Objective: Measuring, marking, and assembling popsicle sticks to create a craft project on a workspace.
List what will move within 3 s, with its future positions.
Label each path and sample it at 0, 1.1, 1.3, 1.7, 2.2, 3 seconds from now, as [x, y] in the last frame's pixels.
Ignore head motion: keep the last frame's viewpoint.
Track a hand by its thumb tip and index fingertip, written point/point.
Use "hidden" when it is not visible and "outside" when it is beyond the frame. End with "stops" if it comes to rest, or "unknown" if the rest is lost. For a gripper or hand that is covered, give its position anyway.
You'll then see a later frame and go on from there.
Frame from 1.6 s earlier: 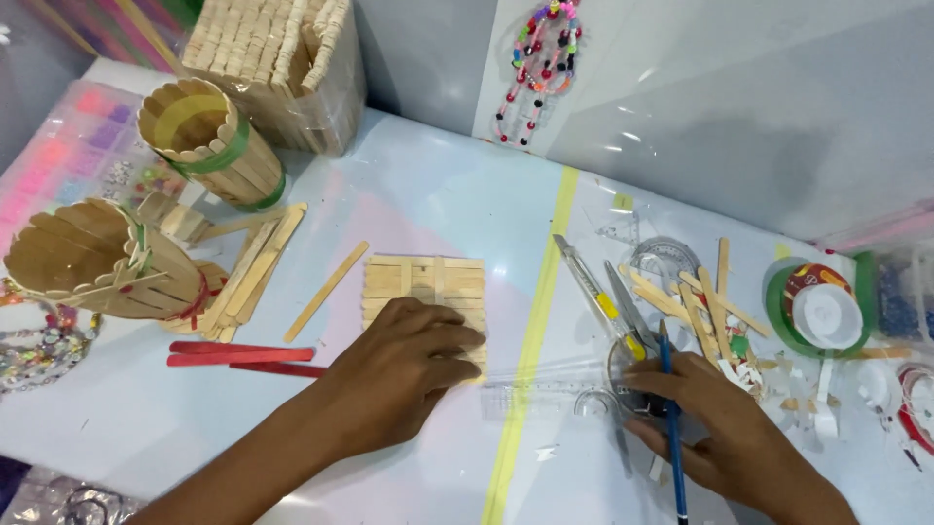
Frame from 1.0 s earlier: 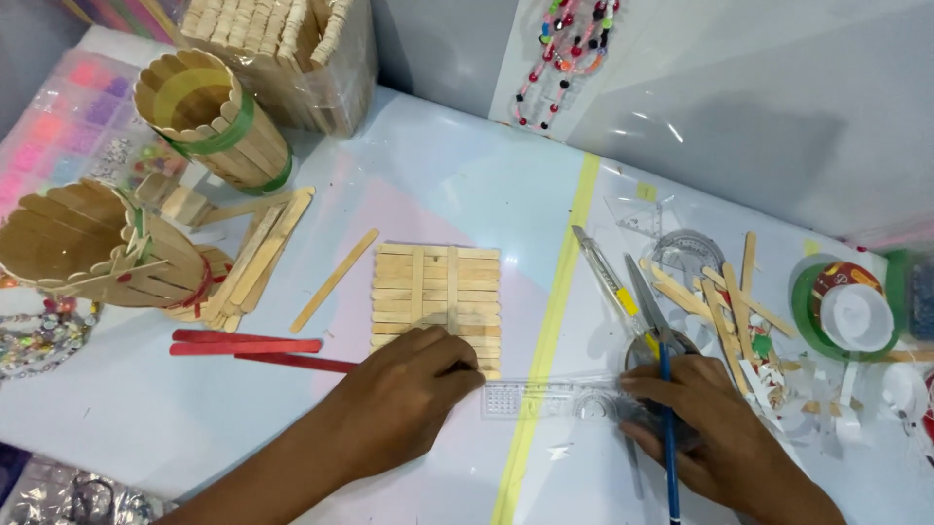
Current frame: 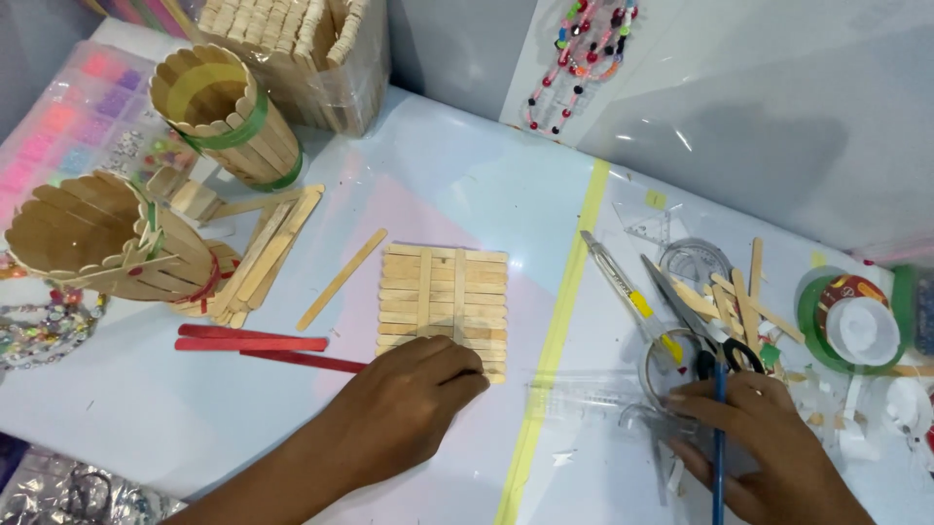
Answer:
popsicle stick panel: [442, 312] [442, 312] [451, 334] [472, 356] [479, 369] [461, 379]
clear plastic ruler: [610, 403] [451, 238] [454, 244] [432, 271] [428, 355] [490, 393]
blue pencil: [719, 440] [600, 422] [567, 429] [590, 365] [590, 400] [576, 404]
left hand: [465, 376]/[477, 385] [434, 289]/[443, 226] [436, 293]/[444, 238] [418, 316]/[423, 260] [440, 382]/[446, 370] [498, 360]/[471, 299]
right hand: [676, 453]/[670, 399] [559, 430]/[563, 384] [520, 447]/[535, 388] [563, 348]/[573, 311] [550, 391]/[543, 347] [527, 420]/[531, 364]

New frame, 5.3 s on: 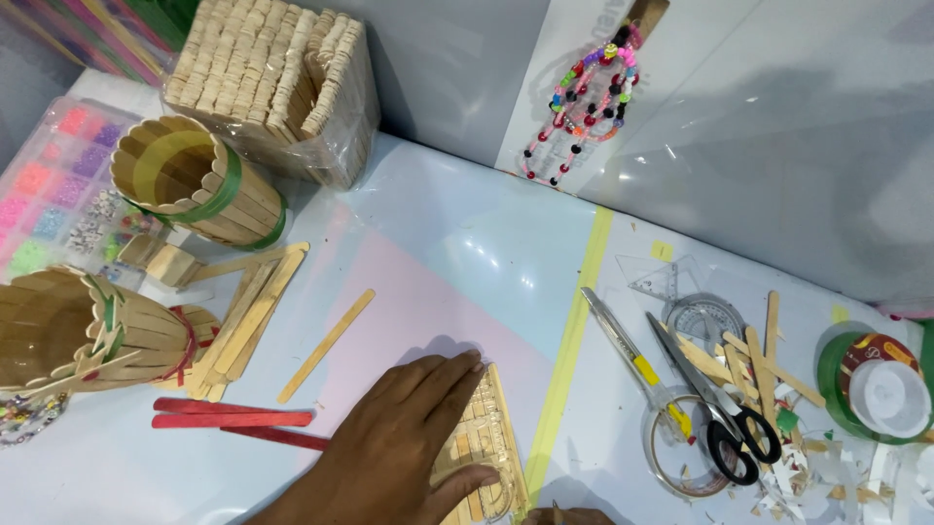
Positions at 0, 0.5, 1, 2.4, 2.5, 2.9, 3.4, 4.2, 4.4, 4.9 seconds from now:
popsicle stick panel: [464, 445] [465, 446] [463, 449] [456, 454] [456, 454] [456, 454] [457, 455] [458, 455] [455, 456] [447, 466]
clear plastic ruler: [489, 445] [491, 446] [491, 447] [487, 455] [487, 455] [488, 456] [489, 456] [489, 455] [488, 456] [513, 474]
blue pencil: hidden hidden [587, 465] [608, 365] [608, 364] [607, 364] [608, 364] [619, 360] [622, 363] [604, 490]
left hand: [500, 473]/[481, 366] [503, 472]/[482, 365] [502, 475]/[483, 365] [499, 473]/[476, 367] [497, 472]/[477, 367] [498, 475]/[478, 367] [498, 476]/[478, 368] [498, 475]/[479, 368] [495, 476]/[482, 360] [475, 454]/[479, 343]

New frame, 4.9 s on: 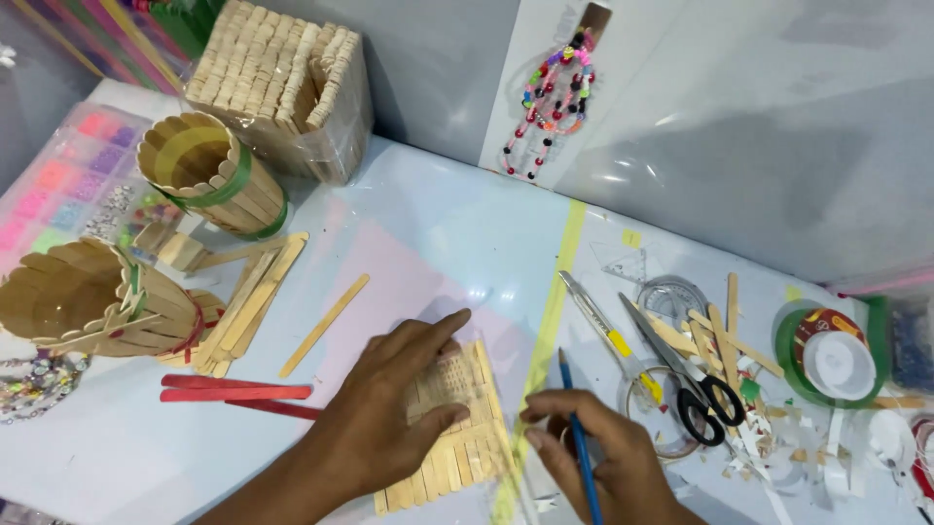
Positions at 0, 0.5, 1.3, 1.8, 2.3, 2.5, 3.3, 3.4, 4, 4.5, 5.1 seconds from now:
popsicle stick panel: [438, 427] [440, 437] [437, 443] [441, 446] [459, 465] [458, 466] [439, 463] [443, 466] [447, 481] [458, 487] [438, 449]
clear plastic ruler: [499, 440] [593, 453] [551, 425] [564, 381] [564, 381] [564, 381] [564, 381] [564, 381] [564, 381] [578, 413] [589, 392]
blue pencil: [581, 445] [663, 501] outside [619, 436] stops
left hand: [463, 417]/[465, 315] [455, 389]/[455, 316] [396, 388]/[396, 321] [410, 427]/[391, 375] [471, 412]/[491, 351] [475, 412]/[494, 367] [448, 381]/[447, 333] [456, 373]/[449, 334] [426, 432]/[419, 365] [433, 474]/[420, 370] [418, 416]/[379, 330]
right hand: [533, 436]/[527, 408] [586, 432]/[591, 393] [536, 439]/[525, 401] [595, 389]/[561, 357] [526, 450]/[528, 396] [527, 446]/[526, 405] [512, 443]/[511, 415] [511, 447]/[512, 414] [545, 442]/[538, 400] [592, 463]/[595, 405] [592, 447]/[605, 386]

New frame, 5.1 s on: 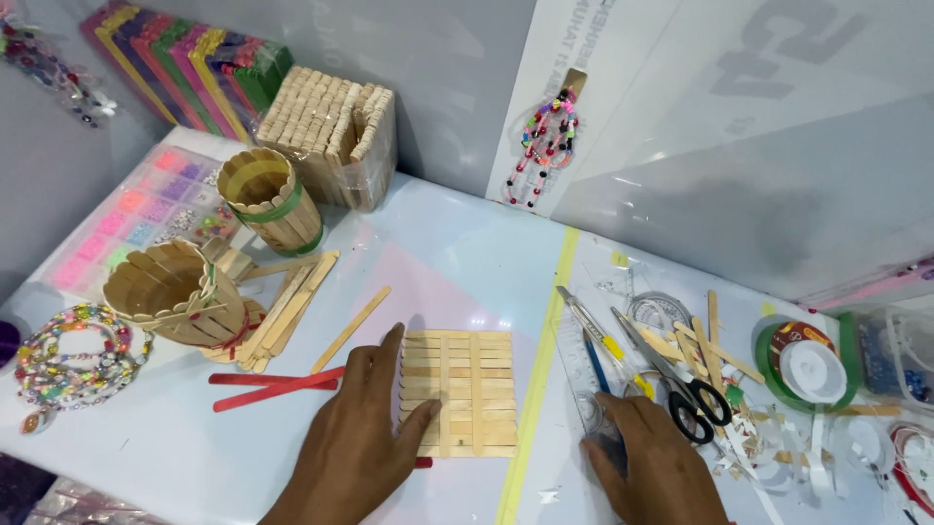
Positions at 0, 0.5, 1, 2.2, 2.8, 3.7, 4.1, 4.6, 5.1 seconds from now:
popsicle stick panel: [458, 394] [465, 359] stops
clear plastic ruler: [587, 397] [588, 388] [586, 384] [515, 369] [500, 410] [504, 373] [504, 368] [503, 355] [505, 347]
dark red popsicle stick: [409, 461] [370, 456] [320, 366] [345, 341] stops
left hand: [434, 404]/[401, 329] [352, 461]/[362, 446] [317, 397]/[309, 352] [503, 352]/[494, 368] [483, 346]/[472, 284] [475, 424]/[486, 332] [492, 353]/[496, 295] [488, 320]/[490, 266] [501, 279]/[508, 239]
right hand: [590, 446]/[601, 390] [583, 424]/[600, 370] [583, 410]/[592, 358] [542, 401]/[539, 392] [510, 439]/[517, 399] [490, 483]/[511, 401] [494, 467]/[508, 397] [502, 456]/[513, 399] [504, 458]/[520, 404]

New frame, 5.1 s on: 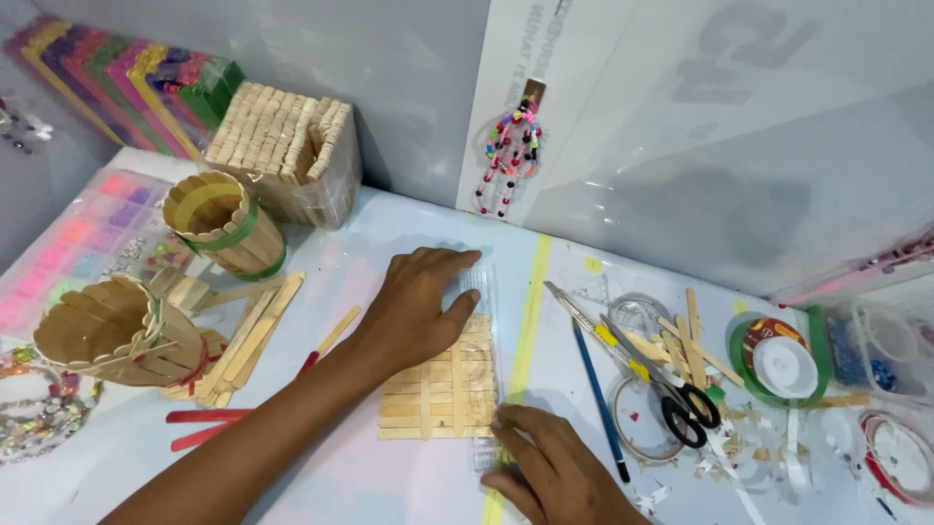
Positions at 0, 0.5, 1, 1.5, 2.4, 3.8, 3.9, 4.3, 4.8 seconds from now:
left hand: [473, 294]/[478, 253] [471, 341]/[474, 284] [473, 341]/[477, 283] [472, 340]/[476, 283] [471, 341]/[477, 284] [473, 341]/[477, 284] [472, 341]/[476, 284] [476, 342]/[480, 284] [477, 343]/[482, 294]

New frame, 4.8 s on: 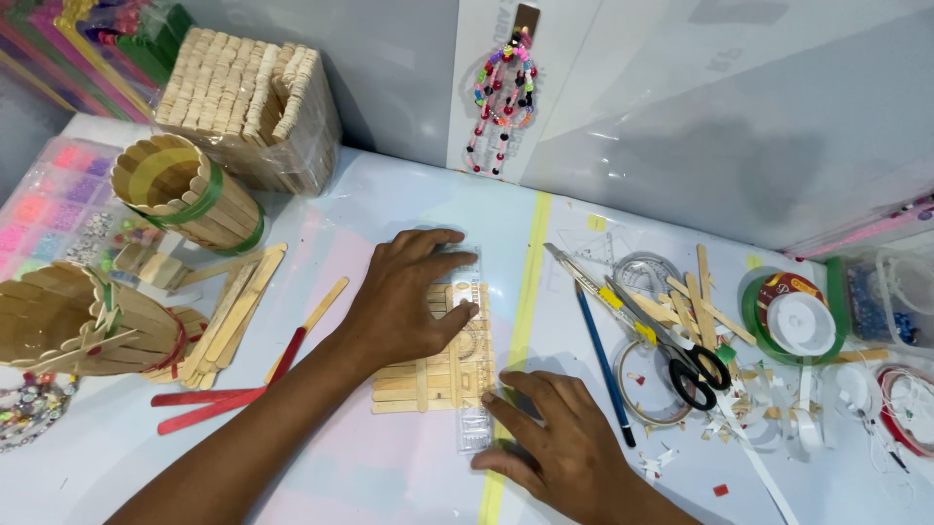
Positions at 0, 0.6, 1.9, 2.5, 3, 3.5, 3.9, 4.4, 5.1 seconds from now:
blue pencil: [604, 362] [604, 362] [604, 362] [604, 362] [604, 362] [604, 362] [604, 362] [604, 362] [547, 339]
left hand: [472, 312]/[476, 259] [476, 370]/[475, 286] [475, 378]/[473, 284] [475, 378]/[474, 288] [474, 378]/[473, 287] [477, 378]/[473, 287] [477, 378]/[476, 286] [474, 395]/[475, 282] [473, 396]/[474, 282]
right hand: [470, 461]/[490, 401] [472, 460]/[491, 401] [479, 458]/[501, 391] [478, 458]/[502, 396] [478, 457]/[503, 397] [479, 458]/[503, 398] [479, 458]/[503, 398] [503, 434]/[515, 389] [568, 359]/[532, 338]

